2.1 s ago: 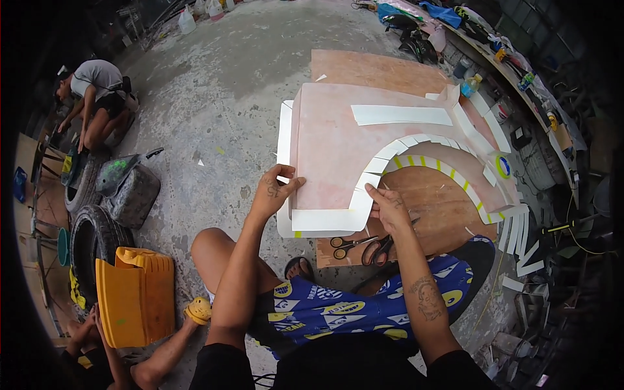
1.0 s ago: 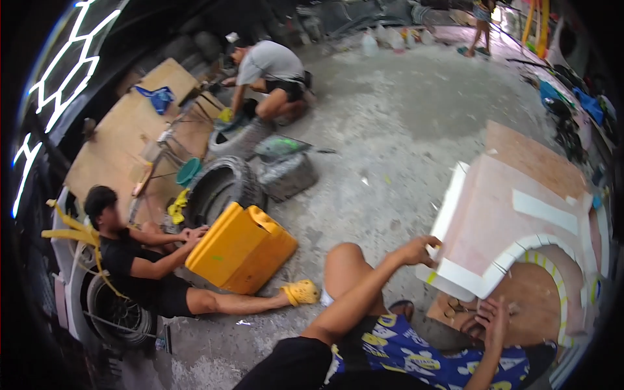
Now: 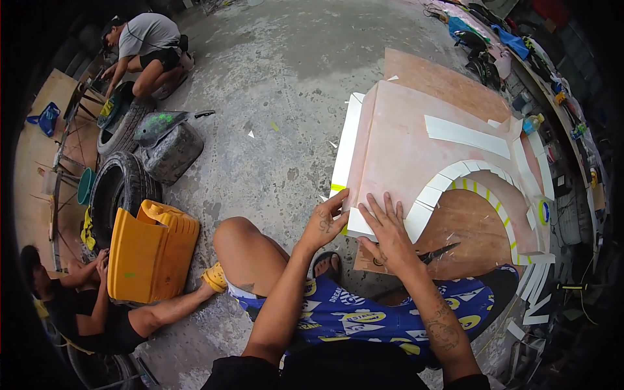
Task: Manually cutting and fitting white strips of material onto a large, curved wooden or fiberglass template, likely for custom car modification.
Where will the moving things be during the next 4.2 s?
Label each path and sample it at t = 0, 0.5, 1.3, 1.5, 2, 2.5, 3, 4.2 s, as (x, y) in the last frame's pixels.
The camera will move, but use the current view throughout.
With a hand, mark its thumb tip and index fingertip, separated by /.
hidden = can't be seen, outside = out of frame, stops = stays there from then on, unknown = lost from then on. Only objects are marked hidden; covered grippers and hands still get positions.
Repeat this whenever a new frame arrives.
left hand: (349, 211)/(347, 189) (340, 210)/(342, 190) (364, 204)/(360, 184) (368, 204)/(364, 191) (368, 208)/(365, 192) (362, 204)/(357, 185) (361, 208)/(356, 191) (364, 207)/(359, 189)
right hand: (362, 238)/(363, 205) (362, 235)/(356, 203) (376, 228)/(371, 200) (376, 231)/(372, 200) (382, 235)/(378, 201) (379, 229)/(371, 200) stops

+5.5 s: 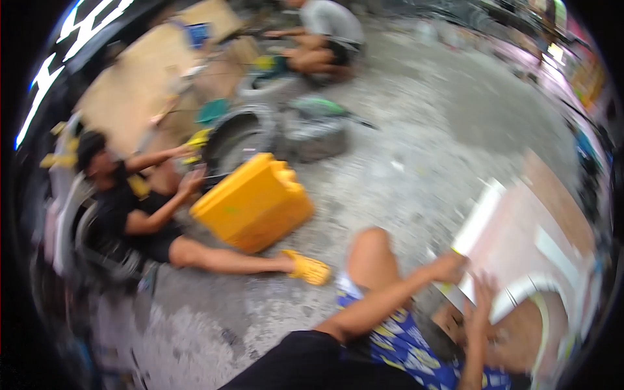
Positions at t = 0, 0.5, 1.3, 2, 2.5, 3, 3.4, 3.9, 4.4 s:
left hand: (457, 275)/(463, 265) (453, 285)/(456, 268) (449, 305)/(458, 281) (451, 300)/(461, 282) (445, 299)/(452, 282) (435, 282)/(445, 269) (430, 265)/(427, 259) (475, 349)/(478, 346) (508, 353)/(519, 343)
right hand: (466, 298)/(475, 275) (458, 310)/(466, 285) (463, 313)/(473, 300) (465, 317)/(475, 306) (453, 313)/(466, 299) (524, 290)/(532, 282) (530, 377)/(539, 373) outside outside

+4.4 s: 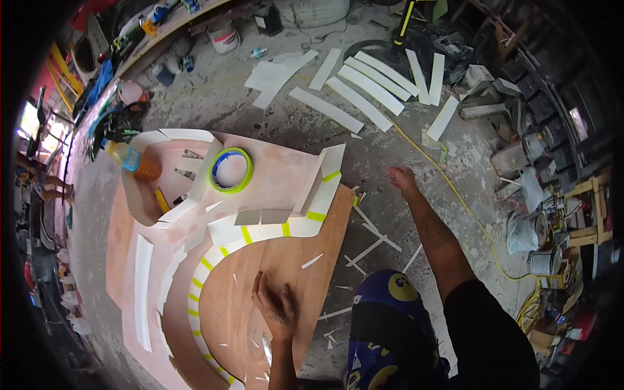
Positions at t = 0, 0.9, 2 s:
long white strip: (359, 103) (354, 101) (388, 101)
left hand: (281, 289)/(261, 277) (279, 304)/(254, 291) (287, 296)/(264, 278)
right hand: (385, 168)/(384, 168) (376, 132)/(384, 121) (421, 124)/(416, 119)

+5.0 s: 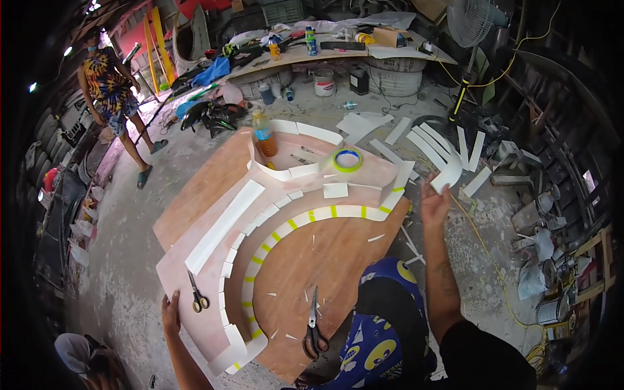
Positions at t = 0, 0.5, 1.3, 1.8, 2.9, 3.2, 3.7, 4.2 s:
long white strip: (450, 168) (413, 174) (454, 120) (403, 169) (427, 166) (417, 171) (396, 183) (359, 242)
large black-handled scissors: (313, 325) (313, 325) (313, 325) (313, 325) (307, 330) (176, 322) (190, 266) (188, 263)
left hand: (175, 292)/(172, 290) (176, 297)/(175, 294) (202, 316)/(189, 323) (345, 337)/(337, 323) (297, 306)/(277, 289) (164, 296)/(161, 289) (198, 244)/(196, 238) (170, 289)/(171, 287)
right hand: (450, 186)/(446, 175) (414, 186)/(411, 180) (461, 157)/(454, 147) (419, 220)/(409, 196) (437, 210)/(430, 193) (431, 211)/(424, 196) (412, 219)/(407, 207) (359, 271)/(359, 260)

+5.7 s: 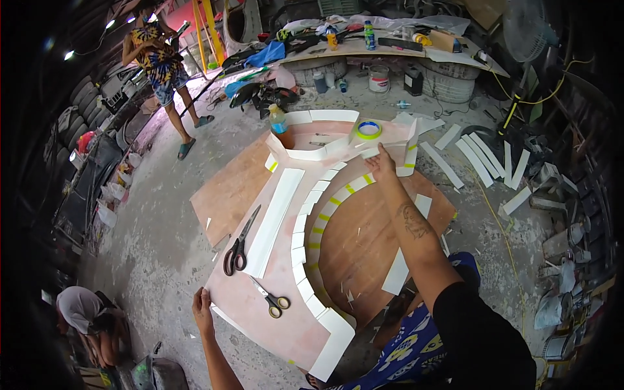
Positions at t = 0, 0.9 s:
right hand: (376, 141)/(371, 149) (364, 159)/(361, 170)

